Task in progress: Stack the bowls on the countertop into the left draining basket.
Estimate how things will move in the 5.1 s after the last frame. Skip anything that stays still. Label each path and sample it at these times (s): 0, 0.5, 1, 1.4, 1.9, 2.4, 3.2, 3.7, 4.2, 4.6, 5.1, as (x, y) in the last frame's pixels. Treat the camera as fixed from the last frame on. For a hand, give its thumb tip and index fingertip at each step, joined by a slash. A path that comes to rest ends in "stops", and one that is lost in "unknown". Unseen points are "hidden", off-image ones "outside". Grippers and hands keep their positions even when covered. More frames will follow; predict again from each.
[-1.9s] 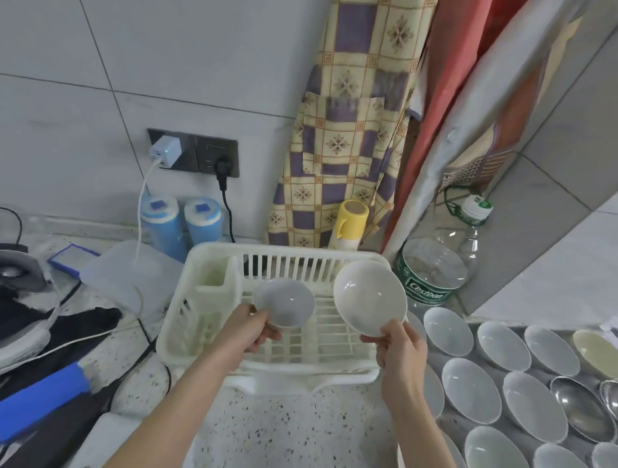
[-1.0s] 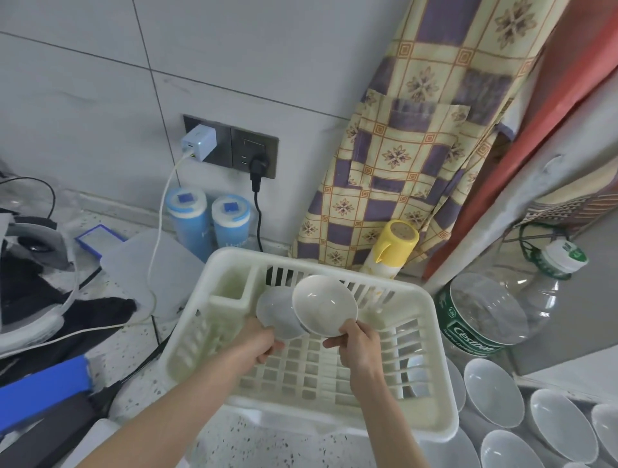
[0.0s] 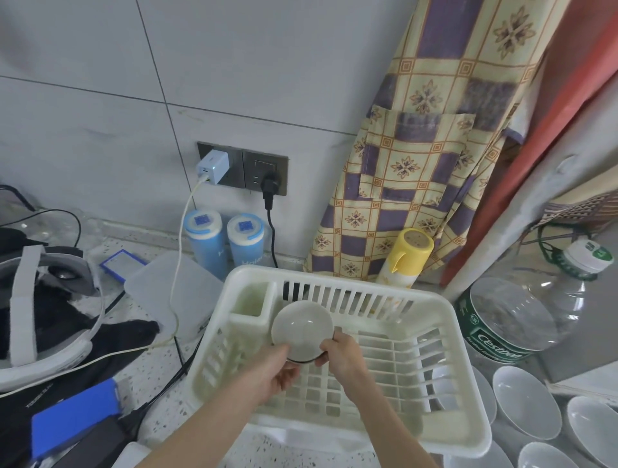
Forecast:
small white bowl: (301, 361) (300, 359) (299, 354) (294, 350) (294, 350) (294, 350) (294, 350) (294, 350) hidden hidden hidden
white bowl with red emblem: outside outside outside outside outside outside outside outside (256, 359) (251, 303) (271, 297)
off-white ceramic bowl: outside outside outside outside outside outside outside outside (369, 349) (320, 318) (308, 330)
left hand: (287, 353)/(293, 351) (286, 350)/(291, 350) (289, 352)/(286, 350) (316, 403)/(329, 406) outside outside outside outside (237, 380)/(231, 359) (236, 317)/(237, 314) (252, 306)/(263, 313)
right hand: (325, 348)/(319, 346) (321, 349)/(317, 344) (330, 343)/(333, 337) (441, 452)/(434, 430) outside outside outside outside (386, 382)/(405, 363) (339, 337)/(341, 322) (328, 341)/(327, 327)

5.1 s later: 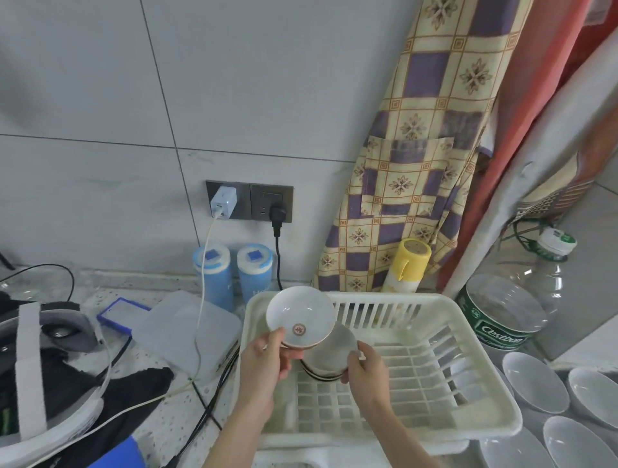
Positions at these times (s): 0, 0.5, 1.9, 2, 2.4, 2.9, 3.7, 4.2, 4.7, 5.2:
white bowl with red emblem: (300, 317) (312, 323) (327, 342) (328, 342) (327, 341) (325, 340) (311, 337) stops
plain white bowl: (517, 452) (517, 452) (517, 452) (517, 452) (517, 452) (517, 452) (517, 452) (517, 452) (523, 461) outside
plain white bowl: (577, 445) (577, 445) (577, 445) (577, 445) (577, 445) (577, 445) (577, 445) (577, 445) (582, 458) outside
left hand: (281, 329)/(291, 336) (290, 335)/(299, 343) (315, 351)/(306, 330) (320, 354)/(308, 328) (324, 365)/(310, 327) (320, 362)/(306, 329) (432, 425)/(438, 437) outside outside outside
right hand: (354, 355)/(349, 342) (350, 344)/(362, 332) (358, 352)/(344, 355) (355, 350)/(347, 346) (348, 352)/(340, 367) (344, 355)/(335, 369) (518, 417)/(502, 407) outside outside outside

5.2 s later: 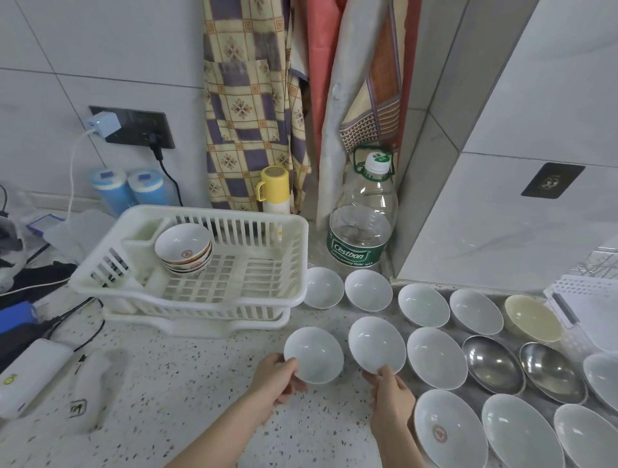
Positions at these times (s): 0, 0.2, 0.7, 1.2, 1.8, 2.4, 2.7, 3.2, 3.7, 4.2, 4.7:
plain white bowl: (314, 354) (317, 365) (236, 281) (177, 237) (191, 216) (200, 224) (208, 229) (237, 240) (243, 248) (235, 252) (235, 253)
plain white bowl: (377, 344) (378, 333) (329, 250) (255, 230) (242, 253) (237, 258) (236, 261) (233, 264) (230, 268) (229, 273) (230, 274)
left hand: (292, 374)/(296, 363) (289, 377)/(298, 366) (205, 299)/(217, 289) (157, 262)/(167, 247) (178, 237)/(185, 226) (182, 242)/(191, 230) (188, 245)/(194, 230) (218, 246)/(218, 234) (217, 265)/(217, 273) (217, 262)/(221, 266) (221, 263)/(225, 266)
right hand: (379, 374)/(372, 374) (380, 365)/(375, 364) (336, 287)/(336, 296) (268, 245)/(272, 239) (257, 267)/(264, 260) (254, 271)/(257, 261) (259, 251)/(267, 254) (260, 251)/(252, 238) (259, 259)/(261, 249) (255, 262)/(259, 254) (252, 263)/(257, 264)

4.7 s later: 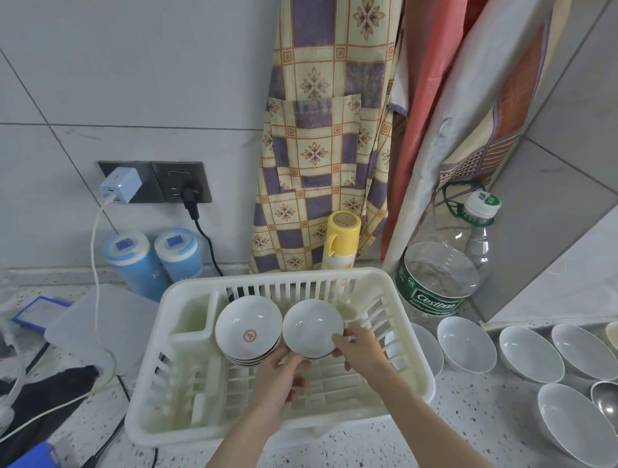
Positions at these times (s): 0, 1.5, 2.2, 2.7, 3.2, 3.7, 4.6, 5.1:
plain white bowl: (429, 349) (429, 349) (417, 350) (442, 375) (500, 415) (311, 368) (225, 311) (223, 312)
plain white bowl: (466, 344) (466, 344) (474, 344) (519, 346) (586, 363) (451, 338) (313, 310) (303, 325)
left hand: (307, 349)/(306, 347) (459, 409)/(464, 417) (420, 375)/(412, 367) (431, 403)/(429, 396) (465, 437)/(463, 423) (282, 401)/(289, 382) (213, 342)/(219, 332) (213, 341)/(220, 334)
right hand: (336, 336)/(336, 334) (498, 387)/(487, 387) (477, 367)/(472, 366) (511, 377)/(502, 371) (548, 388)/(567, 399) (436, 354)/(423, 353) (343, 322)/(335, 316) (338, 327)/(340, 314)

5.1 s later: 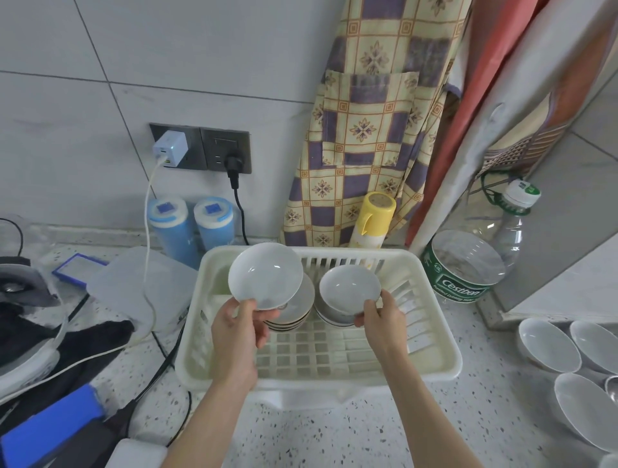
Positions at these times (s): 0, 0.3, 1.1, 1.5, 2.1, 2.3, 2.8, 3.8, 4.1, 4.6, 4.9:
plain white bowl: (266, 276) (267, 277) (314, 277) (355, 286) (352, 287) (349, 290) (344, 293) stops
plain white bowl: (350, 290) (345, 297) (346, 306) (346, 306) (346, 306) hidden hidden hidden hidden hidden hidden
left hand: (256, 302)/(260, 297) (257, 304)/(262, 298) (287, 298)/(300, 292) (333, 293)/(337, 290) (331, 304)/(327, 322) (333, 300)/(332, 320) (330, 307)/(332, 318) (323, 338)/(329, 340) (368, 373)/(374, 382) outside outside
right hand: (369, 302)/(369, 290) (367, 305)/(362, 301) (384, 286)/(377, 281) (383, 299)/(370, 288) (378, 298)/(371, 291) (377, 300)/(370, 293) (372, 297)/(372, 287) (386, 289)/(385, 277) (449, 341)/(444, 321) outside outside

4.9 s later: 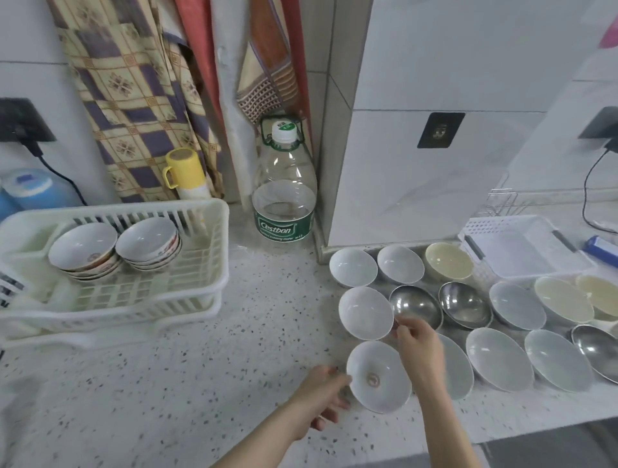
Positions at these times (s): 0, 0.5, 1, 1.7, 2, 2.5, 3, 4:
white bowl with red emblem: (378, 376) (365, 374) (303, 345) (251, 319) (186, 287) (4, 244) stops
white bowl with patterned outside: (366, 313) (366, 313) (367, 313) (357, 316) (317, 279) (162, 252) (117, 275) (121, 287)
left hand: (351, 372)/(343, 371) (338, 391)/(345, 378) (282, 368)/(288, 362) (227, 343)/(238, 331) (160, 313)/(177, 301) outside/(4, 272) outside outside
right hand: (404, 331)/(394, 321) (407, 338)/(397, 328) (378, 337)/(376, 339) (358, 342)/(353, 344) (316, 308)/(312, 304) (179, 263)/(162, 276) (136, 269)/(139, 290) (136, 279)/(133, 288)

